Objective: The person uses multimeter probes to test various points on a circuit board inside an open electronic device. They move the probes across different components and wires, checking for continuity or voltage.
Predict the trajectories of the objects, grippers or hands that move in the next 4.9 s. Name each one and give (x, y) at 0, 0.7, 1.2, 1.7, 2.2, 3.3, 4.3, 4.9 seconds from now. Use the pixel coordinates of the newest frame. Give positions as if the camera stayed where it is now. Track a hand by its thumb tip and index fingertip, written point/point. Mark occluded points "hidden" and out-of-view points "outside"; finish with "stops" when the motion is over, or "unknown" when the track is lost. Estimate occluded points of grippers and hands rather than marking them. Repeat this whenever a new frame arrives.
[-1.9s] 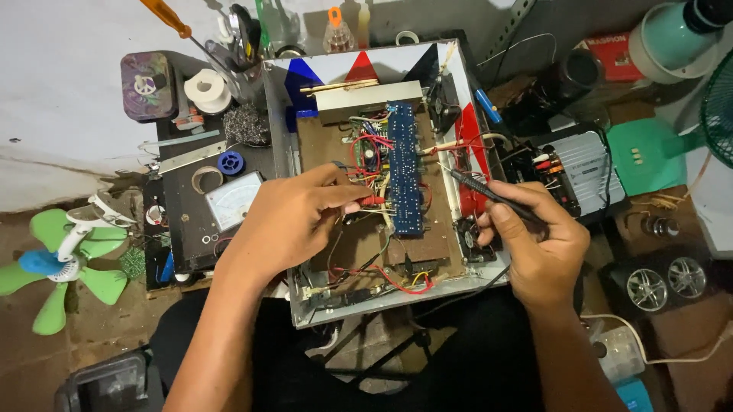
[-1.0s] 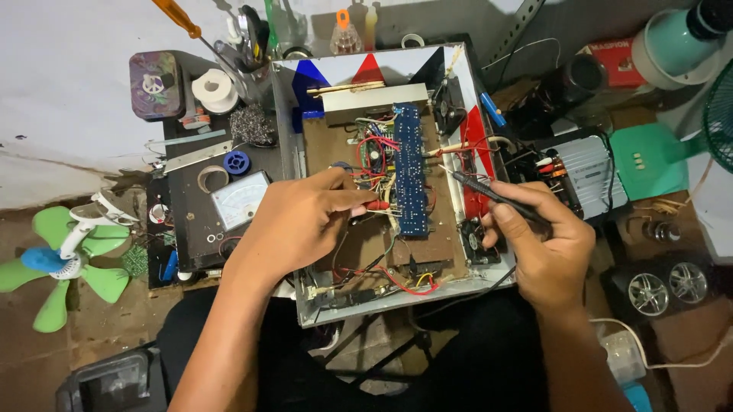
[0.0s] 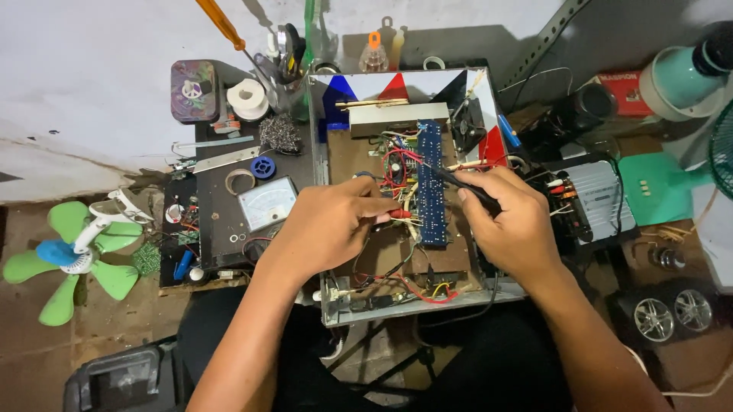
left hand: (375, 215)/(394, 209) (378, 215)/(394, 209) (380, 214)/(394, 210) (379, 216)/(394, 210) (378, 215)/(392, 209) (378, 214)/(396, 207) (358, 213)/(395, 207) (353, 215)/(398, 205)

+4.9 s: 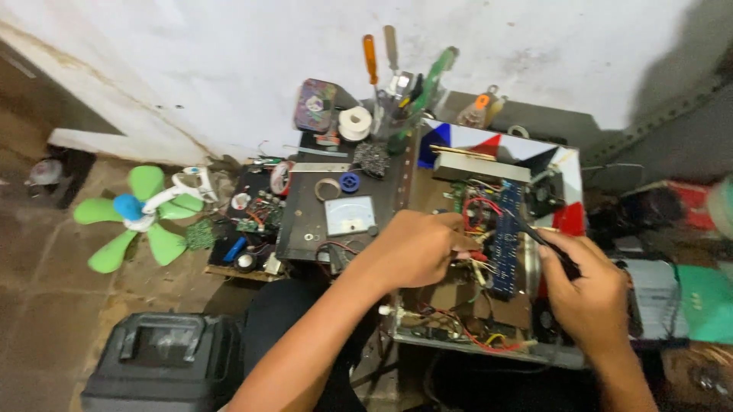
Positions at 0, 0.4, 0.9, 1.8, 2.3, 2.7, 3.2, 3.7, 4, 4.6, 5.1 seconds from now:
red multimeter probe: (475, 254) (476, 255) (476, 253) (477, 256) (477, 256) (477, 255) (477, 255) (479, 252) (486, 237) (489, 267) (488, 275)
black multimeter probe: (543, 243) (540, 244) (540, 243) (542, 242) (540, 242) (540, 242) (541, 241) (550, 239) (568, 234) (587, 287) (586, 287)
left hand: (433, 248)/(477, 250) (453, 250)/(473, 249) (452, 248)/(471, 249) (445, 253)/(472, 249) (446, 249)/(473, 249) (450, 249)/(473, 248) (454, 250)/(474, 249) (464, 249)/(475, 244) (472, 241)/(487, 233) (473, 273)/(486, 268) (472, 284)/(483, 277)
right hand: (545, 249)/(539, 231) (539, 250)/(533, 237) (541, 249)/(533, 237) (544, 249)/(536, 234) (544, 245)/(537, 232) (544, 246)/(536, 232) (543, 244)/(536, 232) (551, 248)/(544, 232) (578, 246)/(579, 226) (589, 295)/(591, 282) (591, 293)/(589, 281)

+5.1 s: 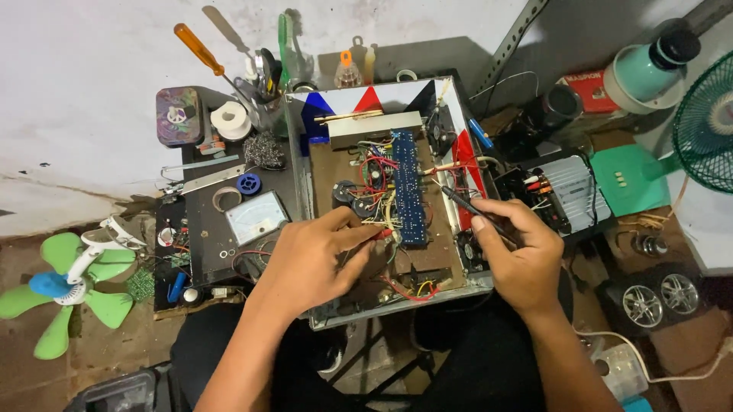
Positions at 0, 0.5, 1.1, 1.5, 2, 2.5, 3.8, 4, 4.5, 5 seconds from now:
black multimeter probe: (475, 212) (473, 211) (452, 188) (436, 189) stops
right hand: (481, 217)/(476, 205) (480, 216)/(475, 204) (454, 196)/(444, 183) (440, 194)/(428, 182) stops

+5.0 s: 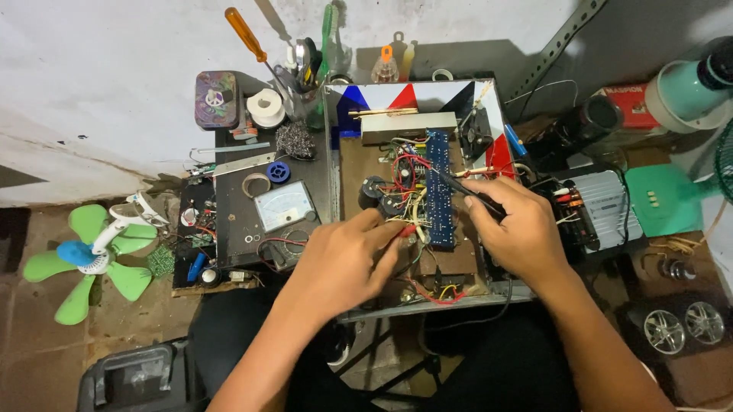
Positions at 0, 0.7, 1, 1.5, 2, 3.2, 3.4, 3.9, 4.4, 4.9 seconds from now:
red multimeter probe: (407, 231) (418, 235) (359, 216) (418, 255) (419, 249) (415, 248) (414, 247) (406, 249) (423, 283) (420, 271)
left hand: (396, 247)/(402, 232) (417, 247)/(411, 232) (367, 225)/(362, 202) (427, 260)/(413, 269) (426, 252)/(402, 278) (420, 248)/(390, 280) (420, 247)/(395, 280) (415, 253)/(403, 230) (411, 274)/(451, 269) (433, 274)/(442, 257)
right hand: (471, 200)/(460, 186) (475, 197)/(468, 179) (476, 196)/(468, 177) (478, 195)/(470, 176) stops

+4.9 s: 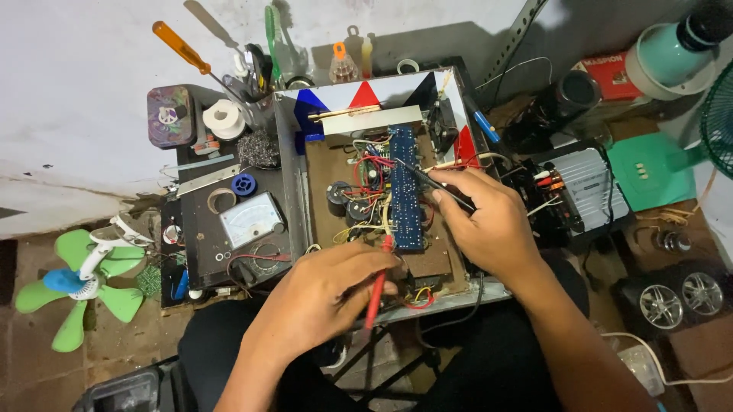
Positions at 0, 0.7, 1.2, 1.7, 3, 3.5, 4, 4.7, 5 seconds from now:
red multimeter probe: (378, 284) (356, 280) stops
left hand: (392, 286)/(399, 268) (378, 271)/(391, 235) (381, 267)/(391, 239) (381, 269)/(391, 240) (374, 267)/(386, 241) stops

